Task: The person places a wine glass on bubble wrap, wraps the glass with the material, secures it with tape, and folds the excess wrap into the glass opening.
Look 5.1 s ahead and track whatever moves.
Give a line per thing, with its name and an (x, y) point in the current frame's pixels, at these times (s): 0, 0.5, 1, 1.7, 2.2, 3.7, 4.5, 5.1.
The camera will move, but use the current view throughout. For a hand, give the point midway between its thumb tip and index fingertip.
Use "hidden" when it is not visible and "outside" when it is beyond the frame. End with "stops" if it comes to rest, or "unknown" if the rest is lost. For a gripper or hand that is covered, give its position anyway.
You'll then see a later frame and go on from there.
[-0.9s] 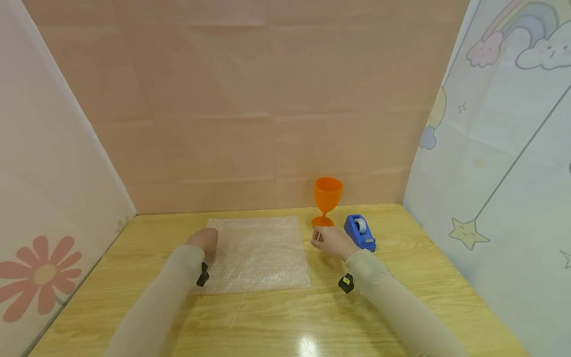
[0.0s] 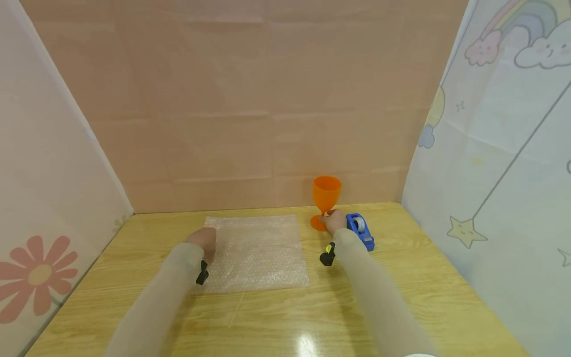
clear bubble wrap sheet: (252, 252) (252, 252) (252, 252) (252, 252) (252, 252) (285, 255) (285, 262) (283, 261)
left hand: (211, 254) (211, 254) (213, 253) (212, 253) (212, 253) (246, 256) (245, 267) (245, 266)

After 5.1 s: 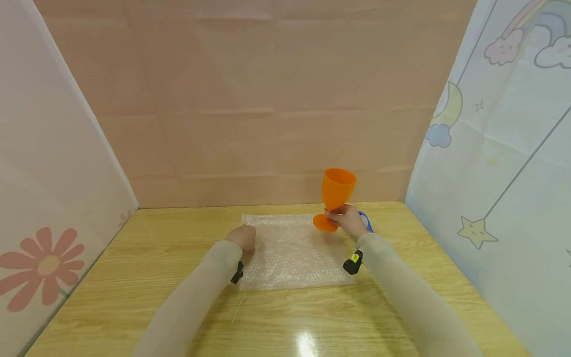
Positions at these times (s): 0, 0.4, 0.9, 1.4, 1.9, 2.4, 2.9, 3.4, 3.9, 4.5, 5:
orange plastic wine glass: (335, 196) (307, 204) (282, 221) (273, 237) (270, 242) stops
left hand: (255, 252) (254, 253) (253, 251) (253, 248) (255, 247) (255, 246) (255, 248) (255, 249) (254, 249) (240, 247) (240, 252)
right hand: (330, 214) (305, 224) (281, 246) (273, 260) (270, 264) stops

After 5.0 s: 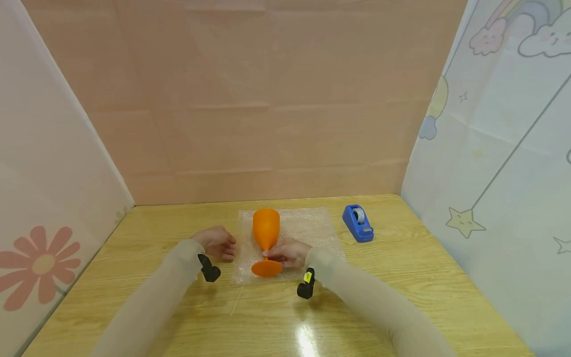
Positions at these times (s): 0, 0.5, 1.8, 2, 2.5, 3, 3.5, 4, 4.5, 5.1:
left hand: (238, 246) (246, 248) (258, 241) stops
right hand: (266, 259) (266, 258) (266, 258) (266, 257) (265, 258) (265, 258) (271, 252) (281, 232) stops

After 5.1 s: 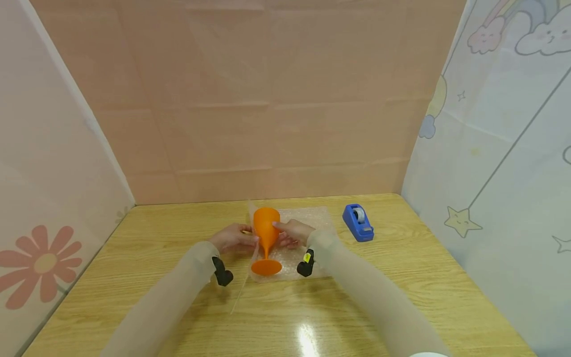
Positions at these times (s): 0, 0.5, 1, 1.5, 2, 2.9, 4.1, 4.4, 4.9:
right hand: (278, 231) (279, 231) (279, 231) (282, 232) (284, 232) (289, 230) (278, 232) stops

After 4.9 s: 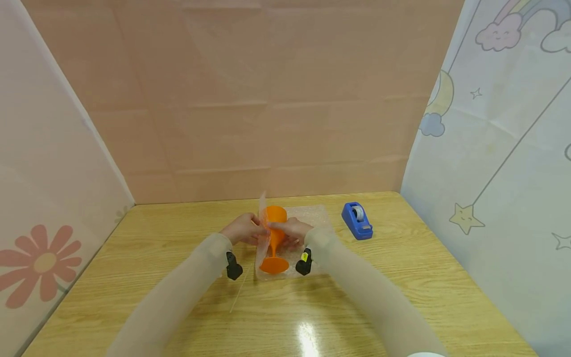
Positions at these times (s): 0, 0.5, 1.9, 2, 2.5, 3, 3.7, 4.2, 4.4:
right hand: (277, 231) (277, 231) (279, 232) (279, 231) (281, 233) (284, 233) stops

